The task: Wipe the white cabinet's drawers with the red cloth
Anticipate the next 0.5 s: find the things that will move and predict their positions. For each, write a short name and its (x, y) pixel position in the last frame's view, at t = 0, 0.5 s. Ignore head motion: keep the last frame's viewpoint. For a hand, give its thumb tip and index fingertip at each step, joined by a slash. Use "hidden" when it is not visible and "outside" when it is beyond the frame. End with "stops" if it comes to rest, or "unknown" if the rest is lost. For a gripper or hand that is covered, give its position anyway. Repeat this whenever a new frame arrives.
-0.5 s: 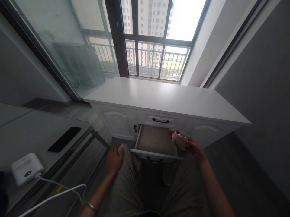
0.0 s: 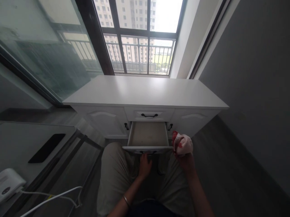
red and pink cloth: (174, 136) (181, 140)
white middle drawer with black handle: (148, 150) (148, 141)
left hand: (150, 161)/(150, 153) (149, 147)/(149, 143)

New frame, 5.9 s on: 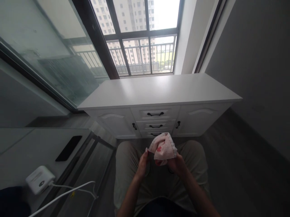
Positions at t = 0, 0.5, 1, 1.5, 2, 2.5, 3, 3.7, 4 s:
red and pink cloth: (162, 148) (160, 148) (159, 150) (174, 99) (157, 94) (160, 94) stops
left hand: (146, 149)/(153, 149) (160, 158)/(156, 146) unknown
right hand: (170, 150)/(167, 148) (165, 151)/(164, 147) (164, 155)/(164, 149) (177, 101)/(178, 99) (163, 99)/(159, 95) (185, 110)/(184, 111) (184, 144)/(185, 140) stops

